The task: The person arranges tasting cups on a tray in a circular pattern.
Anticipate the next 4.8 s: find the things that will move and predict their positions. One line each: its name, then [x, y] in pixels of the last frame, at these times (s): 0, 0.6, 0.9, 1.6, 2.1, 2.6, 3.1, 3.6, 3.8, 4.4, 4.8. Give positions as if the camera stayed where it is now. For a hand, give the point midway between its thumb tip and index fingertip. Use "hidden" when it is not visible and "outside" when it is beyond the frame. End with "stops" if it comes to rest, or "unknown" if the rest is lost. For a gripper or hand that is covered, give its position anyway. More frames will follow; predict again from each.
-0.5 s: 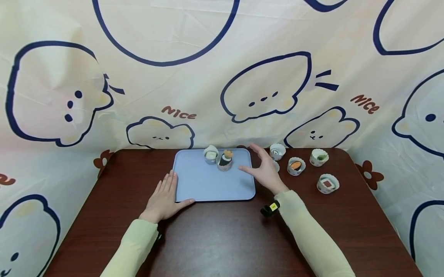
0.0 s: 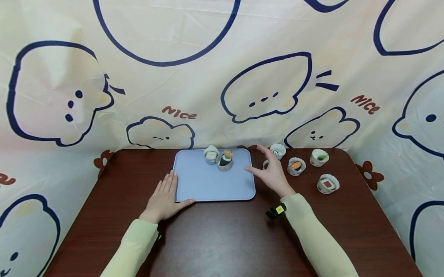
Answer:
right hand: [247, 155] [257, 156] [262, 158] [266, 163] [266, 165] stops

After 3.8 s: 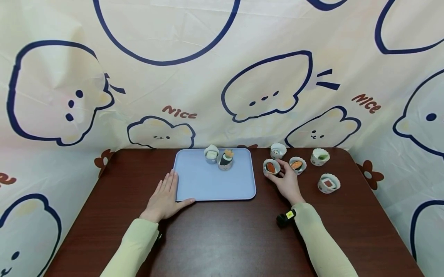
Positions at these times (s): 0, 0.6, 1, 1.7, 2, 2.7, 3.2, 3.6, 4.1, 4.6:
paper cup with red roe sushi: [271, 168] [271, 168] [270, 168] [269, 168] [268, 168] [262, 167] [259, 168] [254, 168] [250, 169] [244, 170]
right hand: [267, 167] [267, 166] [266, 166] [263, 166] [262, 166] [257, 166] [252, 167] [248, 167] [244, 168] [239, 168]

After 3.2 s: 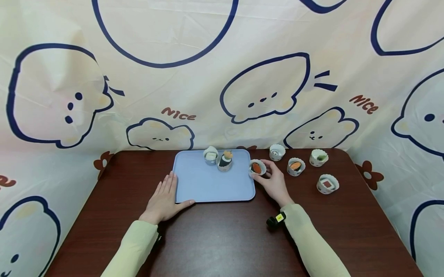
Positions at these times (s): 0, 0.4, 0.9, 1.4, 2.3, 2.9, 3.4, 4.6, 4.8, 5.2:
paper cup with red roe sushi: [257, 168] [253, 169] [249, 170] [243, 171] [238, 172] [235, 173] stops
right hand: [251, 168] [247, 168] [243, 169] [238, 169] [232, 171] [230, 172] stops

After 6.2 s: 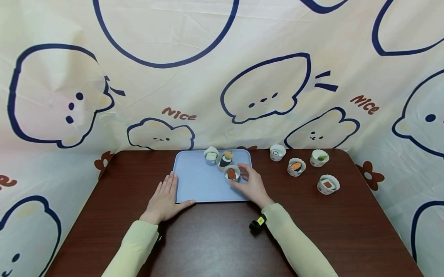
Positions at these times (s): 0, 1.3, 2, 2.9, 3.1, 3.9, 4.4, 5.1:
right hand: [229, 173] [240, 172] [249, 172] [262, 170] [264, 170] [272, 169] [279, 169] [288, 168]

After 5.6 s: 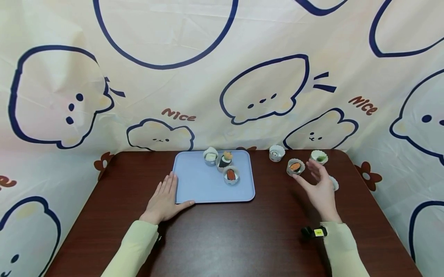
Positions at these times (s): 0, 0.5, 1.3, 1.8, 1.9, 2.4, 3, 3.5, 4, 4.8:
right hand: [298, 167] [310, 167] [322, 169] [324, 173] [323, 174] [326, 174] [324, 179] stops

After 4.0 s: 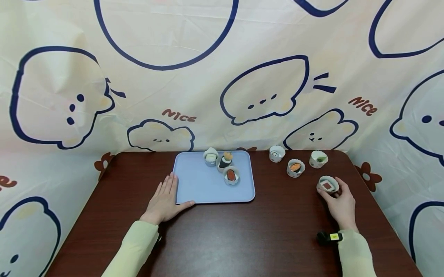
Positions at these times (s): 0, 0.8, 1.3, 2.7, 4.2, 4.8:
paper cup with square sushi roll: [327, 185] [326, 185] [321, 183] [303, 181] [270, 183] [260, 186]
right hand: [325, 183] [323, 182] [318, 180] [299, 178] [264, 181] [254, 184]

